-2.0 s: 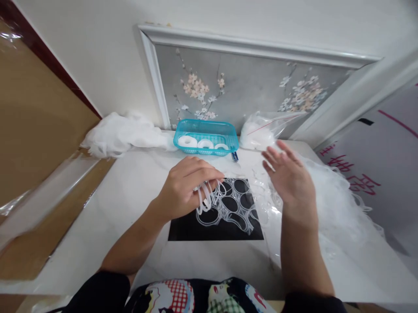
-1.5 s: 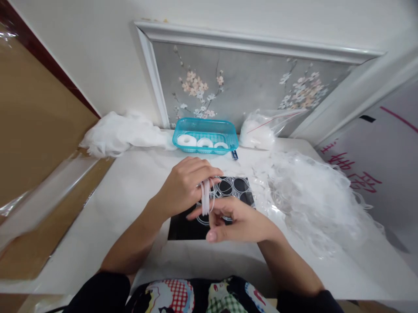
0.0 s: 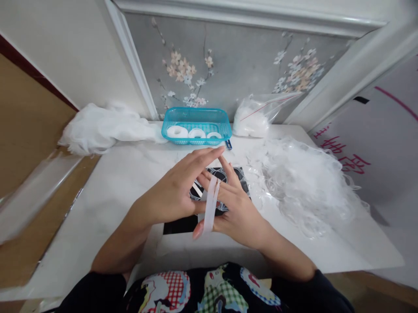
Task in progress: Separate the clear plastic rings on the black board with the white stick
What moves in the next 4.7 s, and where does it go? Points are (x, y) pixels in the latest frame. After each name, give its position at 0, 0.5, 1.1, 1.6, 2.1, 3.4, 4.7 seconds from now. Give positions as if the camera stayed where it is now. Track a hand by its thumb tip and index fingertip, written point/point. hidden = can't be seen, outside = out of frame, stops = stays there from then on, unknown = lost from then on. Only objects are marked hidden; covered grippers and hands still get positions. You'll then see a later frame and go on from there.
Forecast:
bunch of clear plastic rings: (211, 205) (213, 213) (193, 205) (165, 198) (178, 201) (195, 205) (195, 203)
left hand: (219, 204)/(231, 150) (222, 191)/(216, 134) (221, 230)/(230, 166) (213, 194)/(216, 158) (221, 209)/(221, 155) (226, 230)/(227, 155) (207, 178)/(211, 169)
right hand: (186, 228)/(187, 173) (186, 249)/(182, 215) (190, 204)/(183, 205) (272, 141)/(277, 140) (215, 180)/(180, 216) (295, 169)/(198, 182) (213, 253)/(176, 219)

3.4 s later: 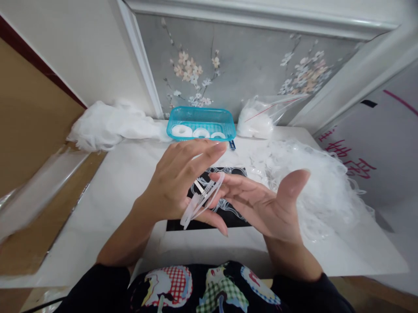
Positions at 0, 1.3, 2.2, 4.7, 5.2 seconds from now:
bunch of clear plastic rings: (202, 201) (200, 199) (229, 188) (247, 189) (247, 190)
left hand: (232, 225)/(236, 152) (212, 176)/(216, 168) (247, 208)/(249, 186) (224, 191)/(223, 211) (223, 193)/(222, 212)
right hand: (301, 169)/(204, 179) (220, 246)/(182, 214) (333, 179)/(217, 159) (396, 246)/(231, 157) (378, 239)/(221, 164)

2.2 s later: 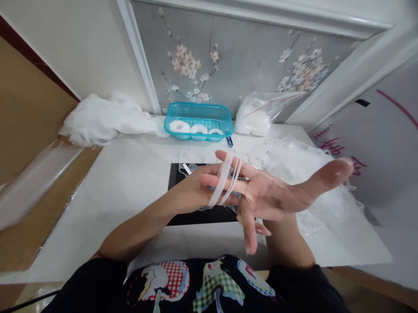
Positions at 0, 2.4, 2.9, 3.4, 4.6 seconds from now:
bunch of clear plastic rings: (226, 181) (243, 181) (243, 181) (241, 183) (232, 208)
left hand: (244, 200)/(246, 179) (221, 183)/(220, 202) (220, 185)/(219, 204) (214, 180)/(214, 198) (207, 211)/(230, 191)
right hand: (326, 170)/(214, 153) (383, 229)/(228, 151) (366, 224)/(218, 157) (367, 228)/(219, 162) (223, 293)/(182, 224)

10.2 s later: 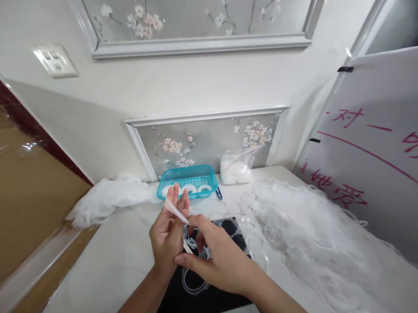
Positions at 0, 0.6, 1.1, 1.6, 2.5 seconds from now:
bunch of clear plastic rings: (176, 211) (190, 188) stops
left hand: (185, 209)/(173, 189) (195, 187)/(194, 183) (197, 188)/(195, 184) (197, 188)/(196, 184) (195, 192)/(193, 188)
right hand: (179, 260)/(180, 227) (200, 239)/(209, 189) (208, 231)/(213, 185) (208, 232)/(210, 188) (186, 255)/(189, 239)

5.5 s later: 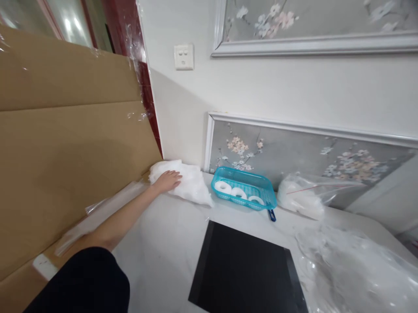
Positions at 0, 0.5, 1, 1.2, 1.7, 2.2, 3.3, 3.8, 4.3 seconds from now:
white stick: hidden hidden hidden (337, 271) (308, 223) hidden (243, 258) (245, 255) (260, 256)
translucent plastic sheet of rings: (176, 177) (145, 131) (186, 191) (246, 261) (261, 260) (217, 226) (221, 240) (221, 241) (223, 246)
left hand: (182, 184)/(182, 177) (139, 84)/(143, 96) (205, 125)/(200, 135) (250, 172)/(232, 178) (262, 188)/(242, 190) (208, 172)/(202, 172) (224, 279)/(216, 281) (224, 280)/(216, 282) (219, 265)/(209, 272)

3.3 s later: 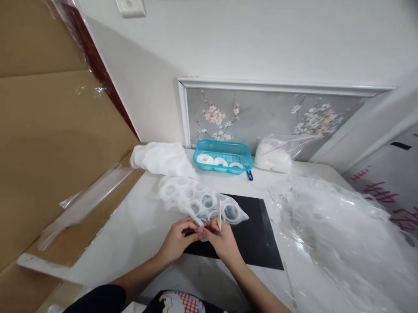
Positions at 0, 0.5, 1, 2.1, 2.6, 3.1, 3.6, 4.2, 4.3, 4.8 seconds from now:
white stick: (219, 214) (222, 211) (233, 209) (292, 209) (344, 248) (309, 222) (281, 225) (278, 231) (279, 231) (271, 229)
translucent plastic sheet of rings: (201, 204) (202, 205) (203, 209) (204, 210) (213, 194) (245, 225) (230, 222) (231, 218) (230, 219) (235, 227)
left hand: (205, 233)/(200, 236) (205, 233)/(200, 237) (199, 224)/(193, 231) (158, 176)/(143, 176) (123, 80)/(120, 96) (248, 227)/(243, 210) (234, 218)/(233, 229) (238, 223)/(235, 235) (237, 224)/(234, 236) (225, 216)/(228, 222)
right hand: (200, 229)/(218, 231) (203, 229)/(219, 230) (213, 228)/(230, 226) (284, 208)/(286, 205) (335, 247)/(330, 238) (273, 217)/(285, 234) (243, 228)/(260, 240) (240, 231)/(260, 249) (241, 230)/(261, 248) (248, 236)/(254, 237)

